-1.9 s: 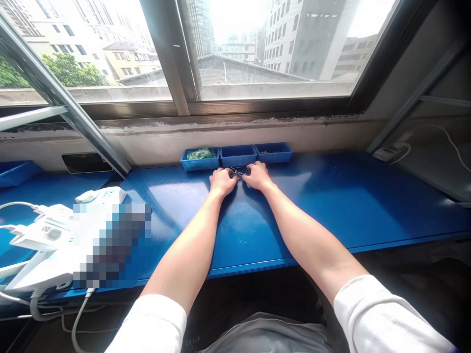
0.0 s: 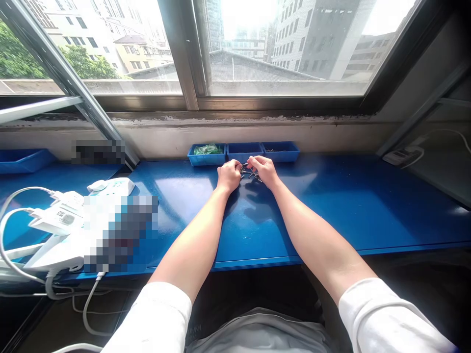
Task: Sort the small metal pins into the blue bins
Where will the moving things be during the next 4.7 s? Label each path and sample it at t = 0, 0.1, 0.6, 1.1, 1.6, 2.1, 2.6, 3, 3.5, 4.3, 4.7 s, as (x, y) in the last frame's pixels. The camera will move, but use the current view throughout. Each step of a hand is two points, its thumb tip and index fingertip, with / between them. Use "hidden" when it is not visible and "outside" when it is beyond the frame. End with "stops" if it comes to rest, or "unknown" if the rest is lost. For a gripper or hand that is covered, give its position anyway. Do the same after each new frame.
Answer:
small metal pin: hidden hidden hidden hidden hidden hidden (246, 166) (249, 167) (246, 165) (263, 149) hidden
left hand: (239, 165)/(242, 167) (239, 165)/(242, 167) (234, 164)/(233, 160) (235, 169)/(236, 167) (239, 173)/(239, 172) (240, 173)/(240, 173) (240, 172)/(239, 170) (248, 170)/(248, 171) (241, 166)/(243, 168) (236, 167)/(237, 165) (237, 169)/(237, 167)
right hand: (250, 157)/(247, 163) (250, 158)/(246, 163) (254, 159)/(256, 153) (257, 166)/(264, 151) (246, 174)/(249, 169) (248, 172)/(248, 173) (248, 165)/(248, 168) (250, 157)/(251, 163) (250, 156)/(250, 159) (261, 161)/(265, 149) (261, 165)/(272, 147)

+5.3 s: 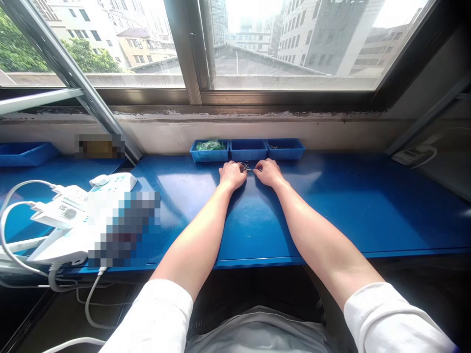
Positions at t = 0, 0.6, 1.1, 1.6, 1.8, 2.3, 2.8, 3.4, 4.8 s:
small metal pin: (252, 170) (251, 162) (250, 161) (249, 161) (248, 161) (255, 147) hidden hidden hidden
left hand: (245, 170)/(244, 169) (246, 167)/(245, 161) (250, 166)/(253, 164) (246, 162)/(248, 164) (246, 162)/(249, 165) (243, 167)/(241, 162) (246, 169)/(243, 165) (247, 172)/(247, 170) (242, 161)/(245, 162)
right hand: (254, 169)/(256, 169) (255, 162)/(253, 164) (250, 160)/(252, 159) (254, 155)/(252, 160) (253, 157)/(251, 160) (252, 160)/(256, 149) (254, 163)/(257, 153) (255, 168)/(255, 169) (247, 165)/(248, 163)

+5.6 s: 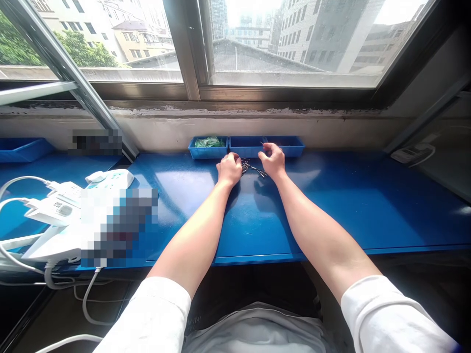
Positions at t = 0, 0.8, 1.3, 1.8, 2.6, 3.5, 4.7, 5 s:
left hand: (239, 158)/(240, 158) (239, 163)/(242, 162) (234, 165)/(238, 162) (235, 165)/(239, 163) (242, 166)/(239, 163) (251, 166)/(247, 161) (246, 166)/(249, 164) (246, 165)/(249, 163)
right hand: (261, 153)/(262, 146) (262, 160)/(260, 155) (264, 164)/(260, 158) (268, 164)/(268, 163) (268, 140)/(269, 140) (252, 156)/(249, 157) (248, 163)/(248, 164) (249, 163)/(249, 164)

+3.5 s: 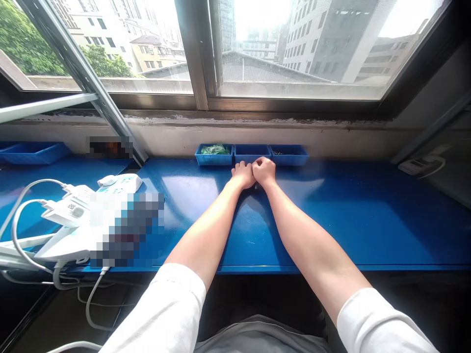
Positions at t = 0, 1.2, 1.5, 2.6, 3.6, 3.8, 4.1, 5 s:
small metal pin: hidden hidden hidden (251, 162) (272, 146) hidden hidden hidden
left hand: (255, 174)/(251, 169) (250, 173)/(253, 171) (250, 173)/(253, 170) (245, 163)/(249, 165) (242, 166)/(244, 163) (243, 167)/(244, 164) (245, 169)/(243, 167) (247, 172)/(248, 173)
right hand: (256, 164)/(253, 165) (252, 171)/(252, 172) (253, 170)/(253, 171) (255, 157)/(253, 162) (266, 161)/(272, 148) (261, 164)/(270, 149) (260, 165)/(258, 160) (252, 172)/(250, 172)

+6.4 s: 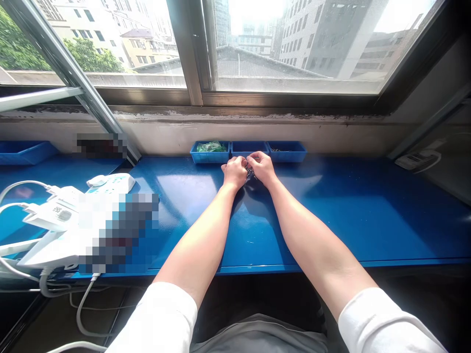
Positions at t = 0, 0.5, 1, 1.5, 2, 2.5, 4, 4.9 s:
small metal pin: (246, 159) (254, 145) hidden hidden hidden hidden hidden hidden
right hand: (248, 157)/(248, 162) (250, 156)/(254, 147) (247, 165)/(254, 149) (245, 172)/(246, 166) (247, 170)/(244, 168) (247, 170)/(244, 169) (256, 171)/(253, 171) (250, 158)/(250, 158)

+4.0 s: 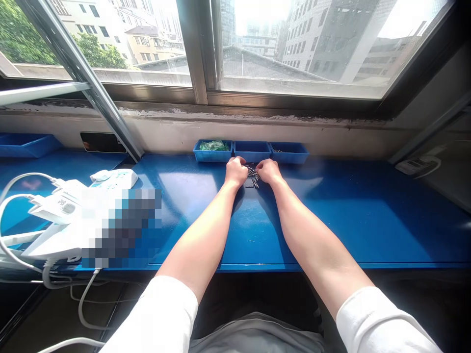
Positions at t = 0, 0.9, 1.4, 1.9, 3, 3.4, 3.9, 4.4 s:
small metal pin: hidden (250, 159) (264, 146) hidden hidden hidden hidden hidden
left hand: (241, 167)/(246, 163) (250, 159)/(250, 160) (242, 163)/(243, 158) (242, 165)/(244, 161) (244, 164)/(248, 161) stops
right hand: (258, 171)/(255, 171) (253, 158)/(252, 158) (261, 157)/(270, 144) (252, 165)/(250, 162) (250, 164)/(248, 168) (261, 160)/(266, 149) (262, 161)/(267, 147) (271, 156)/(283, 140)

